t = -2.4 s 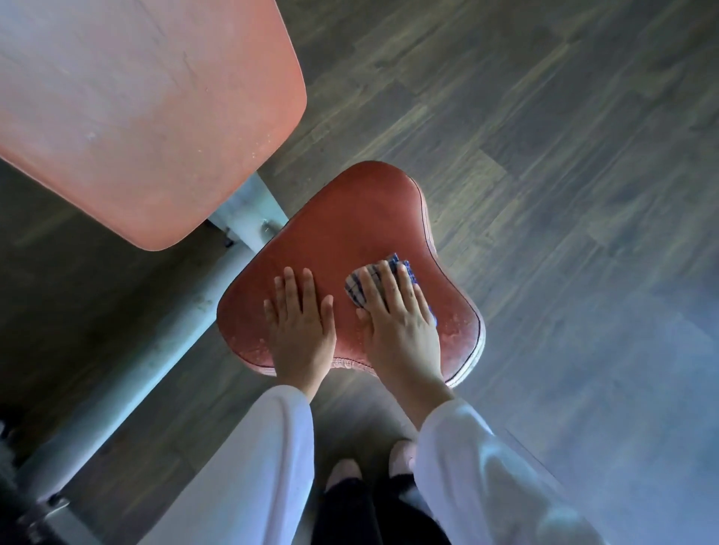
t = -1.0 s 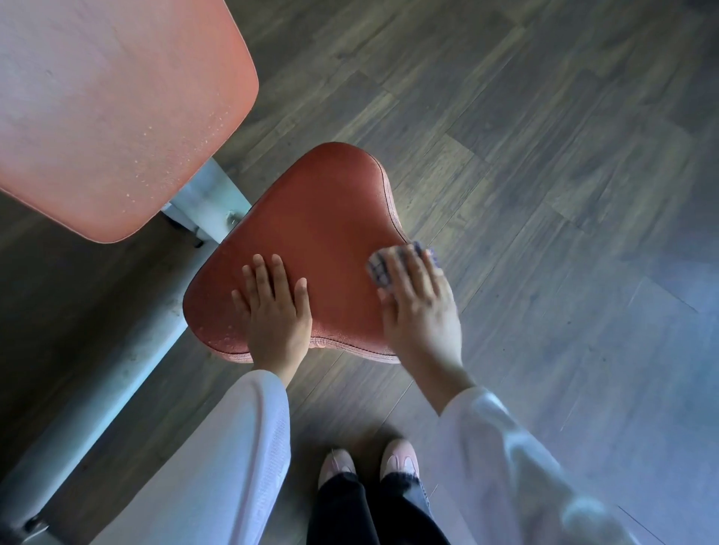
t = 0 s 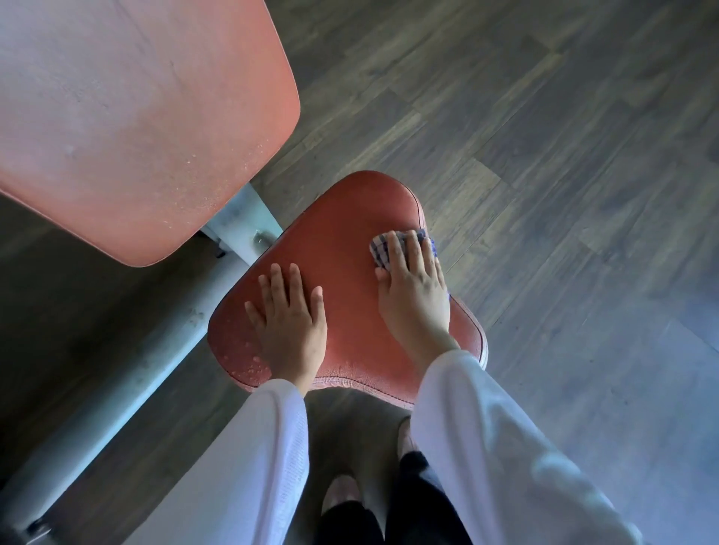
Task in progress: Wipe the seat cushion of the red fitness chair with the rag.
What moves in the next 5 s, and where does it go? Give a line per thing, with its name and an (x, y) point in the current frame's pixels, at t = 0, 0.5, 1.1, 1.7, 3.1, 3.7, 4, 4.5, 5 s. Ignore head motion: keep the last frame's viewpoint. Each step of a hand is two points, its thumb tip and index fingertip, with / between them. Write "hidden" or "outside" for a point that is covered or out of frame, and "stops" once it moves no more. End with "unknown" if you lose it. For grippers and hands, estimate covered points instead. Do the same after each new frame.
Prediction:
blue and white checkered rag: (402, 251) (379, 202) (320, 214) (327, 219) (299, 270) (245, 287) (296, 314) (290, 340) (296, 339)
left hand: (317, 288)/(290, 264) (314, 268)/(286, 253) (309, 271)/(285, 259) (314, 239)/(292, 226) (302, 284)/(292, 258) (249, 294)/(236, 277) (296, 334)/(296, 299) (291, 363)/(296, 325) (300, 357)/(296, 321)
right hand: (382, 266)/(393, 233) (363, 216)/(367, 180) (318, 233)/(305, 204) (364, 183)/(369, 164) (343, 232)/(351, 198) (345, 236)/(352, 204) (345, 254)/(351, 221) (347, 280)/(351, 245) (350, 288)/(352, 251)

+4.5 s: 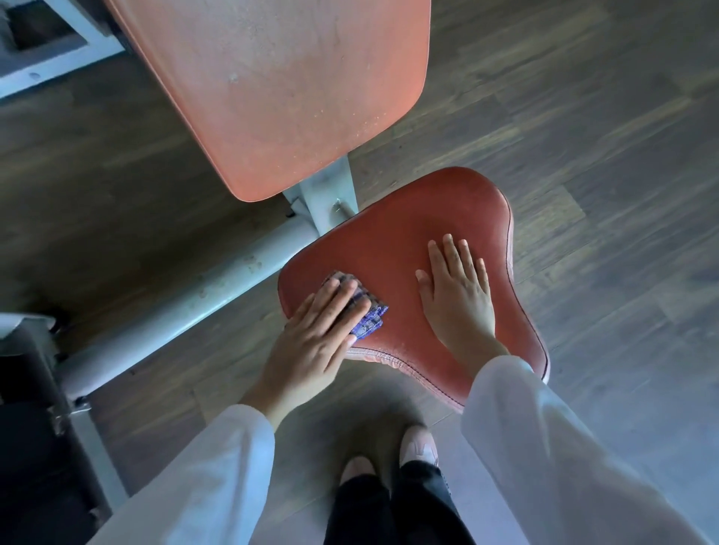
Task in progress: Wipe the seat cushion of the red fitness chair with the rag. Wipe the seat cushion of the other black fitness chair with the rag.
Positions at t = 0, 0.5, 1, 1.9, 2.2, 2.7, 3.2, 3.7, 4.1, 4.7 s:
blue and white checkered rag: (355, 307) (362, 307) (390, 322) (425, 341) (483, 310) (518, 323) (522, 315) outside outside outside
left hand: (349, 328)/(363, 295) (361, 325)/(364, 291) (388, 339)/(391, 305) (374, 286)/(357, 266) (370, 292)/(346, 268) (425, 287)/(390, 262) (447, 296)/(412, 268) (666, 343)/(641, 280) outside outside
right hand: (422, 267)/(434, 235) (424, 276)/(434, 241) (441, 277)/(454, 241) (434, 295)/(458, 276) (454, 313)/(489, 284) (507, 307)/(552, 278) (504, 312)/(538, 292) outside outside outside

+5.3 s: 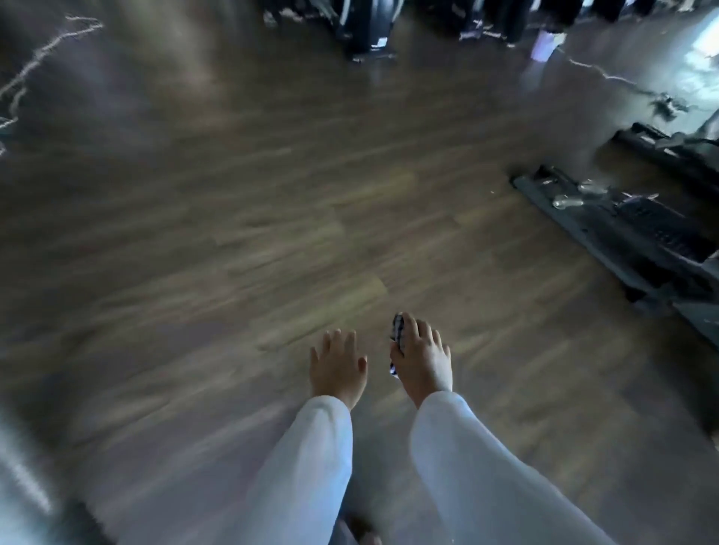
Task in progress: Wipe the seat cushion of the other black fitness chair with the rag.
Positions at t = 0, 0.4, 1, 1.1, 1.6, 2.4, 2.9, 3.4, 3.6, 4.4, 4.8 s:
blue and white checkered rag: (398, 339) (272, 202) (169, 99) (137, 99) outside outside outside outside outside outside outside
left hand: (362, 350)/(350, 324) (244, 221)/(226, 210) (153, 120)/(133, 119) (122, 120)/(101, 120) outside outside outside outside outside outside outside
right hand: (398, 338)/(403, 314) (270, 202)/(269, 188) (171, 104)/(163, 91) (145, 111)/(133, 97) outside outside outside outside outside outside outside

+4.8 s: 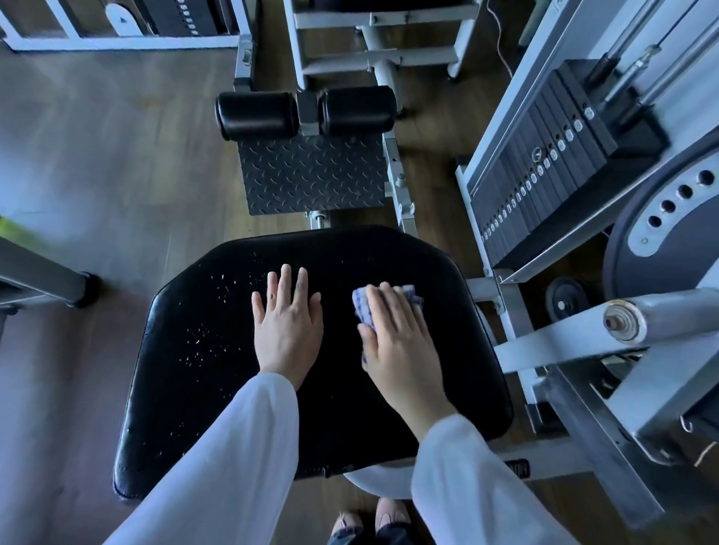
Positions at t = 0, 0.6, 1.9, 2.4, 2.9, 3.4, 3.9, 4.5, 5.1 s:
blue and white checkered rag: (380, 309) (404, 284) (355, 252) (401, 295) (416, 324) (457, 334) (465, 359) (420, 297) (392, 266)
left hand: (312, 291)/(297, 263) (314, 289)/(298, 261) (311, 288)/(298, 259) (316, 293)/(302, 266) (339, 324)/(320, 291) (340, 327)/(321, 294) (339, 327)/(320, 293) (339, 309)/(318, 279) (334, 279)/(315, 251)
right hand: (366, 324)/(372, 291) (390, 288)/(401, 263) (341, 258)/(344, 229) (389, 303)/(395, 272) (404, 336)/(410, 299) (448, 338)/(462, 308) (454, 366)/(468, 332) (399, 304)/(417, 269) (380, 272)/(388, 246)

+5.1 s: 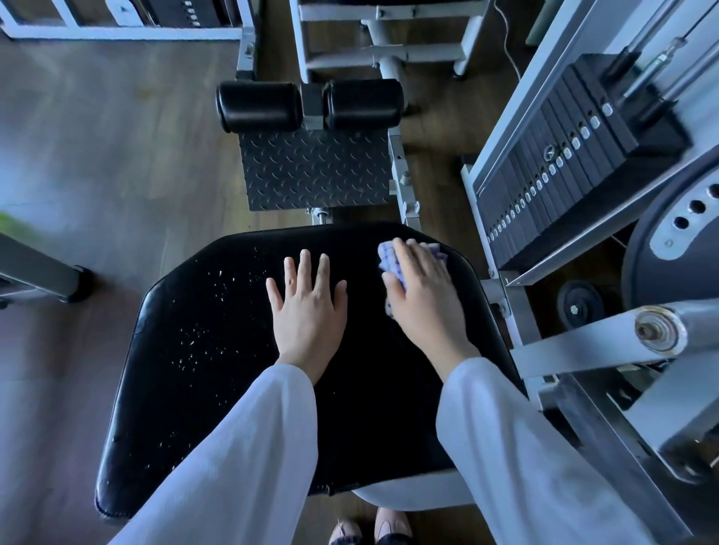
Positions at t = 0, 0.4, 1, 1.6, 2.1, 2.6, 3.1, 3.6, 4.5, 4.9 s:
blue and white checkered rag: (402, 265) (373, 253) (312, 248) (317, 260) (311, 256) (282, 252) (236, 255) (228, 253) (205, 260) (203, 298)
left hand: (339, 278)/(320, 248) (330, 267)/(315, 241) (331, 252)/(319, 226) (335, 272)/(333, 246) (314, 272)/(317, 247) (290, 266)/(295, 241) (248, 264)/(254, 239) (238, 260)/(244, 229) (217, 269)/(224, 239) (198, 316)/(219, 280)
right hand: (389, 272)/(398, 244) (368, 233)/(372, 209) (409, 259)/(420, 233) (381, 265)/(385, 237) (380, 266)/(384, 237) (378, 263)/(384, 235) (347, 270)/(362, 239) (319, 279)/(335, 246) (312, 283)/(327, 251) (292, 303)/(304, 267)

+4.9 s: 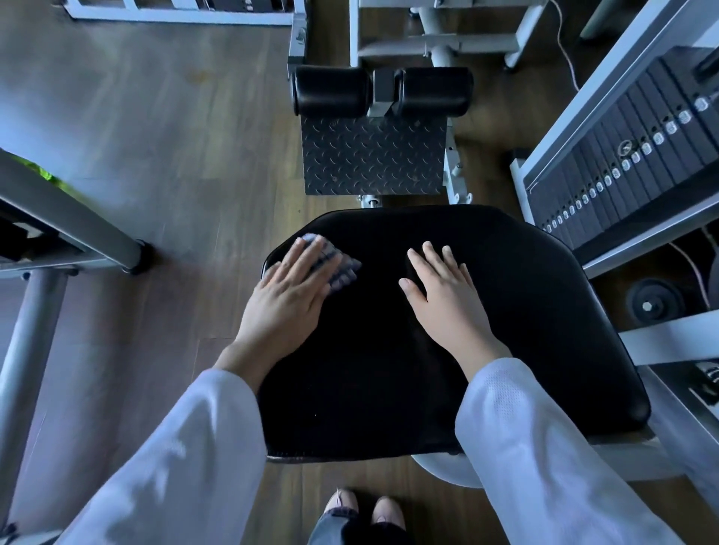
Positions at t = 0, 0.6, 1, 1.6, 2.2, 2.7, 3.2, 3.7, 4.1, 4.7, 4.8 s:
blue and white checkered rag: (324, 266) (298, 270) (326, 306) (326, 314) (301, 328) (299, 352) (327, 352) (373, 358) (389, 321) (414, 353) (488, 350)
left hand: (324, 282)/(334, 251) (306, 284)/(316, 252) (336, 324)/(347, 294) (328, 336)/(340, 301) (313, 342)/(322, 304) (299, 379)/(312, 330) (353, 372)/(353, 322) (297, 338)/(283, 299) (308, 335)/(296, 295) (312, 333)/(296, 294) (322, 331)/(297, 294)
right hand: (403, 277)/(411, 244) (401, 286)/(407, 252) (402, 289)/(406, 256) (397, 307)/(401, 271) (417, 342)/(418, 304) (424, 356)/(424, 314) (449, 352)/(453, 314) (316, 376)/(372, 346) (359, 337)/(383, 291) (400, 375)/(406, 330) (466, 364)/(482, 324)

